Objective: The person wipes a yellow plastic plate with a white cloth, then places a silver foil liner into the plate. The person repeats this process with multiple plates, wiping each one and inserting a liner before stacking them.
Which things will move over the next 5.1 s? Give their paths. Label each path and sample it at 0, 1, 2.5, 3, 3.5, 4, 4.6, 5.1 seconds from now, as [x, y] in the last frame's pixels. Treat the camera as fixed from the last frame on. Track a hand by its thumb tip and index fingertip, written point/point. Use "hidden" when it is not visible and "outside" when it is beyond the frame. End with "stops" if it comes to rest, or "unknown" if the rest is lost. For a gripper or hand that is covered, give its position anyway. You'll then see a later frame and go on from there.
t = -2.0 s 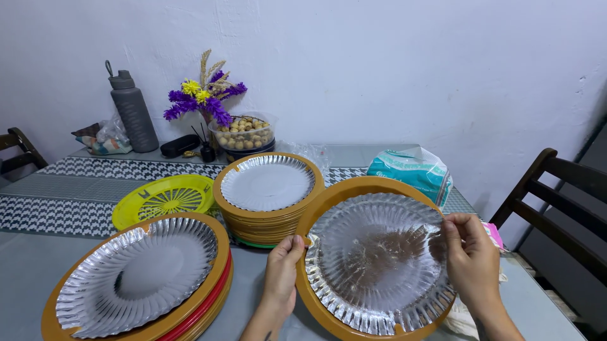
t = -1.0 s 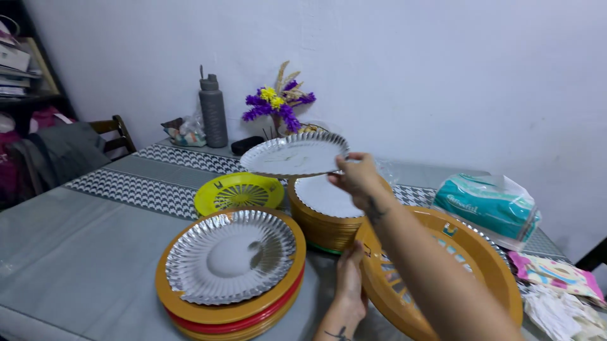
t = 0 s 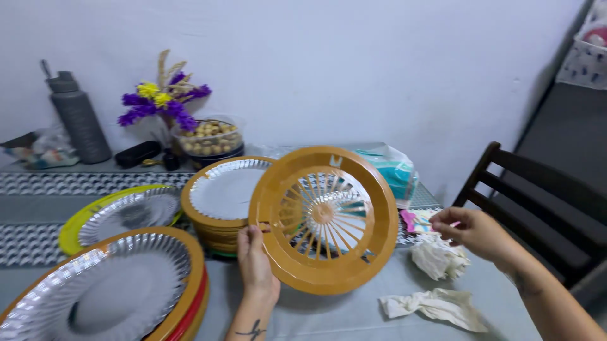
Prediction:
mustard-yellow slotted plastic plate: [323, 220] [383, 245] [351, 223] [363, 230] [364, 224] [410, 272] [392, 260] [394, 263]
white wiping cloth: [436, 308] [388, 175] [330, 254] [328, 242] [319, 251] [412, 179] [420, 203] [414, 186]
left hand: [251, 228]/[262, 228] [312, 232]/[329, 223] [293, 227]/[309, 215] [295, 228]/[312, 219] [283, 225]/[310, 214] [340, 244]/[354, 237] [319, 235]/[339, 228] [336, 234]/[346, 230]
right hand: [430, 224]/[428, 225] [378, 193]/[377, 181] [324, 275]/[319, 258] [324, 267]/[320, 251] [317, 286]/[308, 262] [385, 206]/[393, 176] [419, 202]/[429, 182] [410, 204]/[415, 191]

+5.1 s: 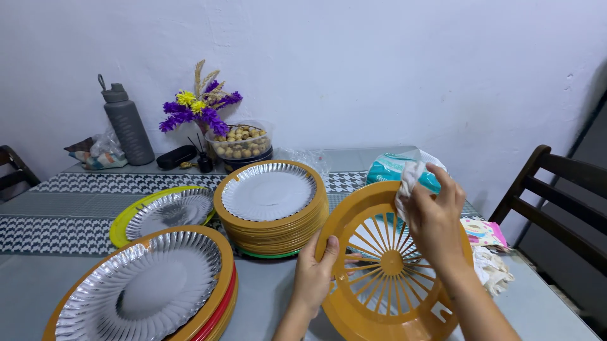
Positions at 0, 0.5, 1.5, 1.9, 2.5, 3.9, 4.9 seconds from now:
mustard-yellow slotted plastic plate: [393, 264] [381, 244] [411, 267] [407, 263] [411, 262] [417, 270] [390, 248]
white wiping cloth: [409, 186] [331, 247] [398, 196] [367, 209] [369, 212] [350, 219] [411, 170]
left hand: [332, 237]/[343, 231] [300, 233]/[314, 251] [334, 246]/[357, 250] [328, 242]/[350, 241] [331, 244]/[352, 251] [344, 247]/[354, 260] [305, 231]/[332, 241]
right hand: [408, 202]/[412, 190] [330, 264]/[327, 254] [393, 197]/[398, 192] [368, 218]/[366, 206] [369, 220]/[371, 204] [354, 228]/[355, 212] [418, 164]/[418, 165]

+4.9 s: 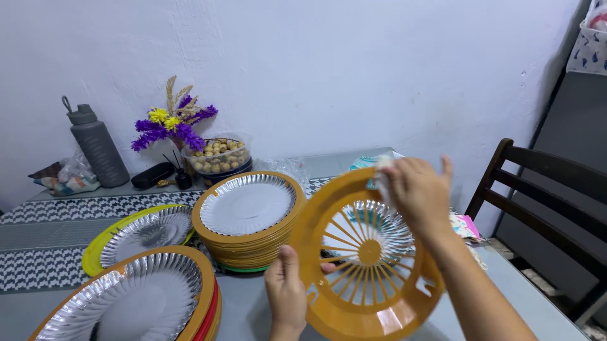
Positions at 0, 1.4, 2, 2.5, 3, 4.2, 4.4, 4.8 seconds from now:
mustard-yellow slotted plastic plate: [369, 254] [394, 279] [394, 278] [376, 271] [381, 266] [374, 267] [364, 257] [387, 292]
white wiping cloth: [383, 174] [388, 199] [352, 229] [328, 243] [331, 234] [387, 209] [405, 211] [413, 227]
left hand: [285, 245]/[313, 252] [313, 252]/[338, 251] [320, 254]/[341, 249] [307, 247]/[326, 247] [308, 248]/[329, 251] [300, 249]/[325, 249] [288, 249]/[311, 241] [306, 265]/[318, 249]
right hand: [388, 168]/[390, 169] [391, 217]/[389, 203] [354, 245]/[353, 235] [343, 265]/[332, 254] [333, 250]/[332, 237] [378, 198]/[376, 178] [403, 202]/[404, 185] [413, 215]/[413, 212]

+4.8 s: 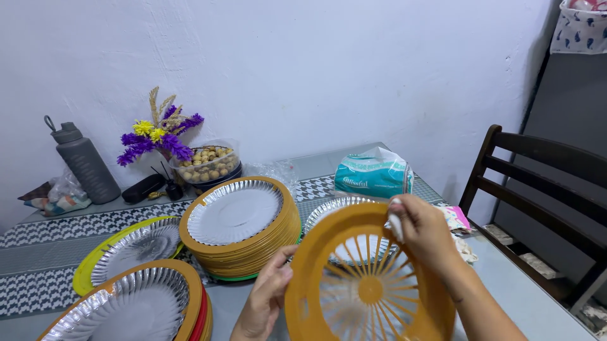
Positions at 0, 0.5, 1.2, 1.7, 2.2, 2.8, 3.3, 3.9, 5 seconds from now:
mustard-yellow slotted plastic plate: [370, 287] [365, 273] [357, 279] [382, 286] [381, 291] [378, 302] [357, 276] [371, 326] [350, 276]
white wiping cloth: [395, 221] [360, 230] [302, 268] [331, 241] [392, 205] [358, 223] [402, 211] [364, 257] [337, 220]
left hand: [287, 266]/[301, 249] [289, 256]/[298, 237] [281, 262]/[281, 242] [308, 272]/[306, 251] [310, 275]/[314, 252] [304, 272]/[310, 256] [282, 273]/[285, 256] [319, 294]/[319, 270] [283, 265]/[290, 249]
right hand: [393, 208]/[394, 205] [359, 229]/[363, 211] [304, 291]/[299, 279] [328, 268]/[323, 251] [390, 210]/[387, 196] [360, 228]/[354, 206] [396, 209]/[390, 213] [354, 266]/[363, 258] [335, 245]/[331, 225]

